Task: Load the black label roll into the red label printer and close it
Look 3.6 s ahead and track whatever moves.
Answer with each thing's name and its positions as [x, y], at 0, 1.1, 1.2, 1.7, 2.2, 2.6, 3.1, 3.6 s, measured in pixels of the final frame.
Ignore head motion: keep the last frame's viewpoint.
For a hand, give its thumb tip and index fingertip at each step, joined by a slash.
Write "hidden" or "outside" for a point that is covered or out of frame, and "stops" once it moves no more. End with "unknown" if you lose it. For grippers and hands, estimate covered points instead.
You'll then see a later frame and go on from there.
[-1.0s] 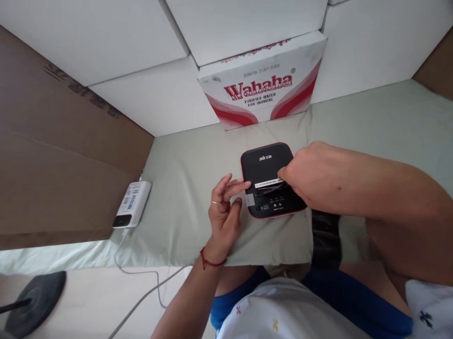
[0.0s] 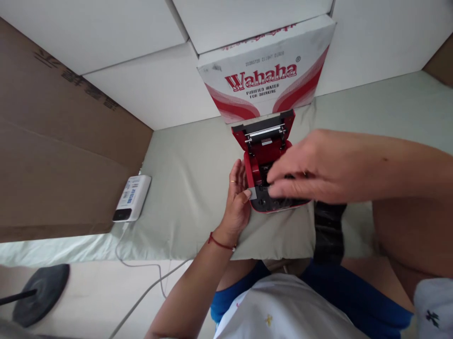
black label roll with white core: [269, 175] [349, 177] [346, 188] [350, 178] stops
black label roll with white core: [328, 229] [328, 229] [328, 229] [326, 221] [297, 201] [273, 184] [274, 184] [282, 185]
left hand: [251, 189]/[241, 161] [251, 186]/[249, 159] [251, 187]/[249, 160] [251, 188]/[249, 160] [251, 188]/[249, 161] [251, 187]/[248, 160] [252, 198]/[242, 164] [269, 215]/[281, 205]
right hand: [268, 184]/[276, 185] [352, 161]/[349, 160] [340, 179]/[331, 172] [318, 197]/[327, 199] unknown

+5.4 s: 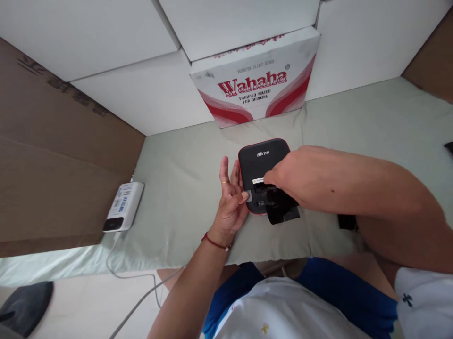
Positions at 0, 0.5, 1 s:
black label roll with white core: [281, 204] [270, 180] [268, 172]
left hand: [252, 192]/[225, 156] [250, 192]/[236, 161] [250, 191]/[241, 164]
right hand: [284, 188]/[284, 197] [277, 166]/[276, 172] [276, 166]/[271, 165]

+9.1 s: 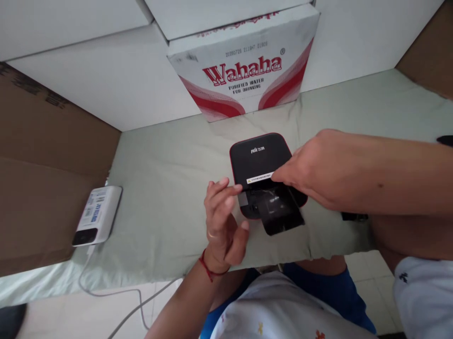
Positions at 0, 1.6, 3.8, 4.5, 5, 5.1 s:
black label roll with white core: [354, 216] [354, 216] hidden [263, 180] [267, 185] [268, 187]
left hand: [248, 220]/[236, 201] [243, 194]/[221, 157] [240, 191]/[231, 162] [254, 222]/[249, 190] [258, 218]/[270, 219] [259, 219]/[272, 222]

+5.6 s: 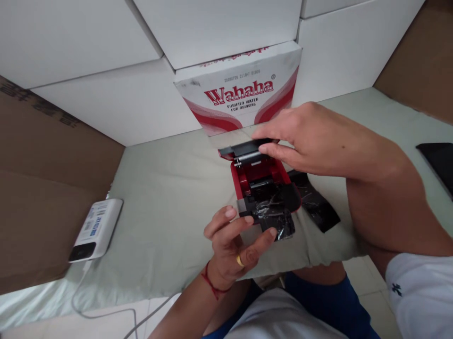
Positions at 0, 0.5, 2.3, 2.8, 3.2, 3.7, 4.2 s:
black label roll with white core: [266, 199] [265, 204] hidden [268, 161] [282, 179] [293, 194] [293, 194]
black label roll with white core: [311, 198] [311, 198] [311, 198] [311, 198] [311, 198] [290, 190] [335, 202]
left hand: [262, 225]/[275, 237] [240, 212]/[228, 184] [241, 201]/[225, 160] [220, 197]/[219, 177] [128, 215]/[138, 213] [221, 164]/[215, 158] [241, 201]/[221, 151]
right hand: [260, 149]/[255, 148] [282, 189]/[289, 198] unknown

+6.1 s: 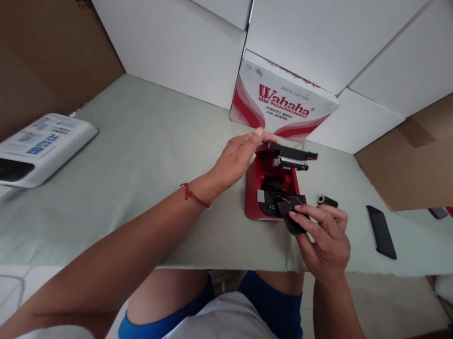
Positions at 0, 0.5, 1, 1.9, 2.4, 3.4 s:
black label roll with white core: [327, 202] [327, 202] [327, 202] [327, 202] [327, 202] [332, 215]
black label roll with white core: [282, 198] [292, 210] [294, 211] [302, 187] [325, 191] [304, 212]
left hand: [266, 130]/[278, 146] [259, 193]/[273, 193] [260, 199]/[255, 150] [237, 158]/[246, 163] [247, 162]/[251, 168] [246, 179]/[245, 173]
right hand: [301, 220]/[289, 214] [339, 226]/[319, 198] [290, 234]/[302, 200] [327, 185]/[330, 169] [352, 206]/[346, 195] [337, 214]/[327, 204]

